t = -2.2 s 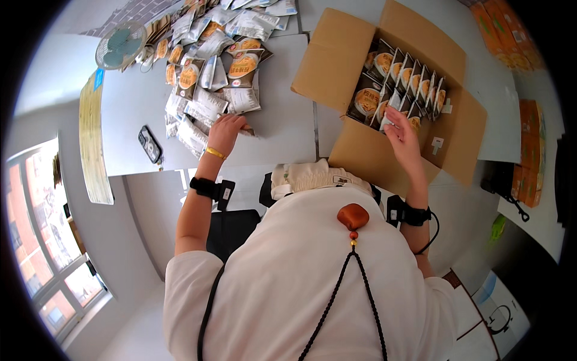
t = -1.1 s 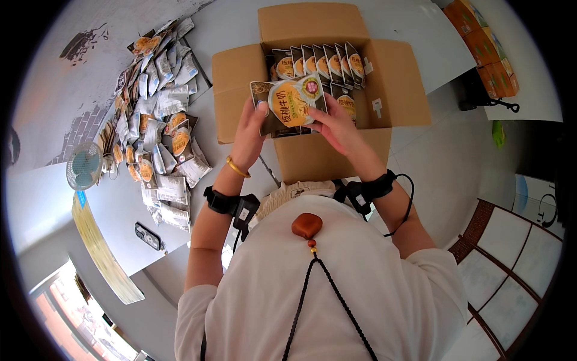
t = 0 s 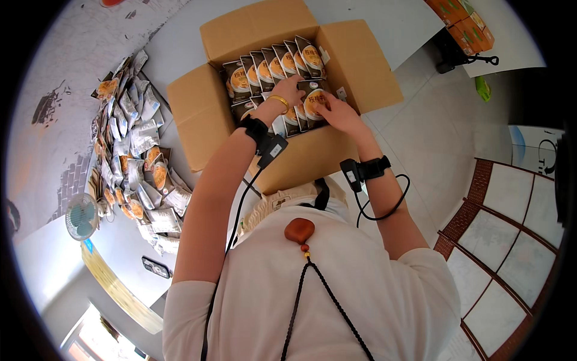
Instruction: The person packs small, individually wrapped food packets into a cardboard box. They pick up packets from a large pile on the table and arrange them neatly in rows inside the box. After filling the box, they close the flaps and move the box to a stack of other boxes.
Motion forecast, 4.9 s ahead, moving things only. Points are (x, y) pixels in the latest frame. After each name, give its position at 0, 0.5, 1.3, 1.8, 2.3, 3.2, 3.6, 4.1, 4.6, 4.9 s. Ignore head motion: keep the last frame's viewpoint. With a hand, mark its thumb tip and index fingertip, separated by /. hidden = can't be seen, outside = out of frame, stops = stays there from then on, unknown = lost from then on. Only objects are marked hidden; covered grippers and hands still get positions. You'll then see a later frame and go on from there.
walnut milk packet: (160, 173) (160, 173) (162, 170) (201, 170) (306, 104) (332, 97) (332, 97) hidden hidden hidden
left hand: (304, 92)/(301, 81) (297, 84)/(291, 77) (174, 174)/(160, 169) (176, 178)/(181, 164) (302, 100)/(282, 75) (227, 173)/(231, 171) (234, 166)/(225, 145) (242, 133)/(223, 110) (203, 41)/(196, 46) (191, 46)/(195, 50)
right hand: (317, 106)/(324, 92) (309, 122)/(319, 89) (310, 103)/(317, 86) (280, 121)/(264, 128) (322, 105)/(319, 89) (359, 103)/(358, 106) (373, 118)/(371, 98) (360, 109)/(362, 92) (349, 101)/(343, 100) (349, 104)/(342, 102)

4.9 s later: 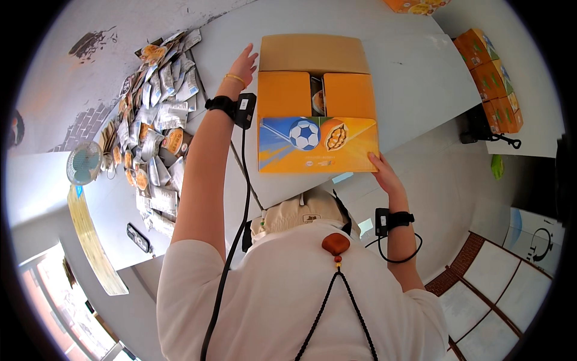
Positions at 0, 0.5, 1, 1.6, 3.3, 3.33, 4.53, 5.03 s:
orange printed cardboard box: (316, 113) (318, 120) (319, 123) (341, 120) (452, 95) (452, 92) (479, 41) (480, 34)
left hand: (244, 48)/(246, 52) (268, 94)/(258, 69) (268, 131)/(251, 117) (280, 101)/(275, 100) (428, 82)/(419, 83) (429, 81)/(420, 81) (477, 37)/(471, 40) (466, 35)/(461, 35)
right hand: (371, 153)/(365, 148) (370, 168)/(372, 166) (376, 126)/(369, 123) (389, 159)/(391, 157) (481, 109)/(469, 103) (481, 106)/(470, 100) (493, 45)/(489, 48) (489, 25)/(486, 20)

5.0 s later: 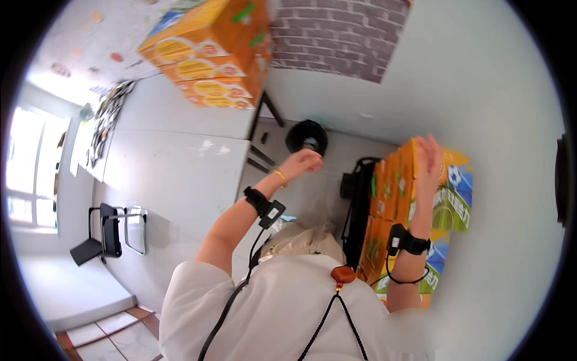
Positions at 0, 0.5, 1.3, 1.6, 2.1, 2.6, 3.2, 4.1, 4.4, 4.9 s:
orange printed cardboard box: (206, 32) (206, 32) (164, 85) (153, 217) (152, 170) (133, 181) (145, 172) (118, 155) (117, 155) (112, 158)
left hand: (316, 157)/(317, 155) (173, 161)/(176, 155) (176, 274)/(177, 267) (151, 264)/(150, 253) (159, 285)/(161, 277) (130, 270)/(132, 265) (116, 214)/(119, 206) (106, 157)/(111, 154) (108, 159)/(111, 155) (107, 166)/(106, 163)
right hand: (420, 149)/(427, 137) (255, 12)/(259, 18) (208, 39)/(203, 44) (168, 160)/(166, 165) (169, 181)/(171, 181) (114, 200)/(115, 200) (152, 183)/(164, 174) (127, 178)/(134, 173) (119, 178)/(124, 171) (110, 185)/(114, 180)

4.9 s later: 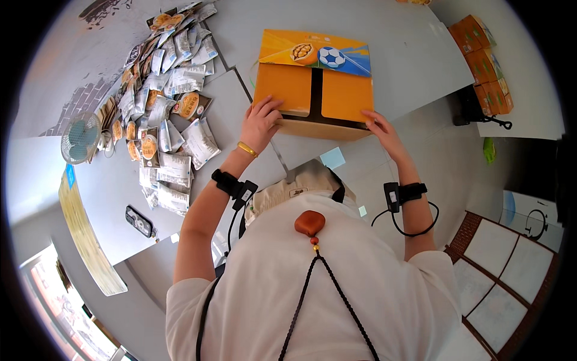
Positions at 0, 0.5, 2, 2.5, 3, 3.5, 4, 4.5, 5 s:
orange printed cardboard box: (315, 86) (302, 93) (307, 91) (319, 84) (327, 93) (308, 96) (308, 96) (309, 99) (306, 95)
walnut milk packet: (200, 142) (200, 142) (200, 142) (200, 142) (204, 138) (163, 136) (252, 108) (275, 82) (274, 80)
left hand: (278, 130)/(279, 120) (274, 148)/(267, 146) (260, 127)/(247, 117) (217, 149)/(210, 135) (210, 155)/(212, 135) (138, 141)/(148, 141) (233, 107)/(225, 82) (271, 165)/(277, 149) (271, 164)/(278, 148)
right hand: (366, 124)/(365, 111) (326, 81)/(327, 57) (363, 106)/(373, 87) (373, 101)/(379, 83) (377, 104)/(381, 88) (258, 108)/(257, 89) (268, 93)/(264, 94) (277, 77)/(284, 75) (268, 102)/(270, 78)

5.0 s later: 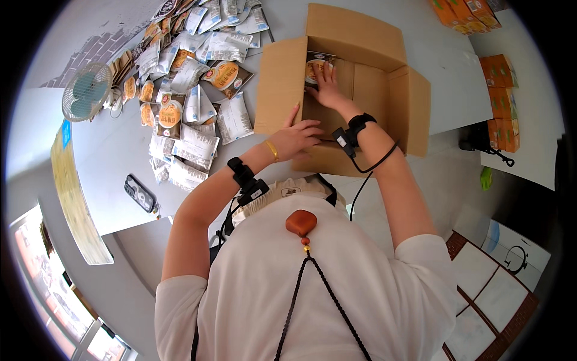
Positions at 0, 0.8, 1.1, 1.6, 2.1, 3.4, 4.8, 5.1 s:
walnut milk packet: (170, 114) (170, 114) (170, 114) (171, 112) (262, 111) (328, 72) stops
walnut milk packet: hidden hidden hidden hidden (167, 100) (167, 100) (176, 90) (193, 81)
left hand: (307, 157)/(317, 143) (197, 95)/(193, 86) (206, 89)/(191, 82) (188, 112)/(162, 101) (247, 123)/(265, 84) (318, 93)/(321, 71) (176, 96)/(169, 84) (165, 73)/(168, 67)
right hand: (308, 91)/(314, 67) (312, 115)/(305, 103) (317, 117)/(310, 106) (334, 122)/(326, 112) (324, 94)/(299, 98) (324, 86)/(332, 65) (328, 119)/(322, 110) (325, 114)/(316, 104)

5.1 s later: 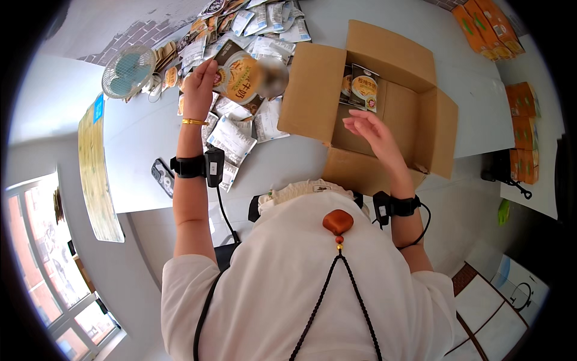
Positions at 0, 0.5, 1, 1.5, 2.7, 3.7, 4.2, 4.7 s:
walnut milk packet: (239, 77) (351, 98) (375, 113) (368, 86) (376, 91) stops
walnut milk packet: (236, 102) (236, 102) (236, 102) (236, 102) (240, 104) (307, 98) (346, 123) (378, 132)
left hand: (213, 65)/(216, 60) (326, 91)/(328, 77) (374, 108)/(368, 107) (363, 101)/(364, 78) (256, 118)/(242, 87) (277, 68)/(289, 71) (337, 110)/(339, 107) (366, 110)/(366, 110)
right hand: (359, 123)/(351, 113) (377, 107)/(366, 109) (384, 104)/(382, 99) (361, 88)/(375, 77) (377, 93)/(385, 83) (334, 93)/(330, 81) (351, 110)/(353, 111) (387, 122)/(383, 120)

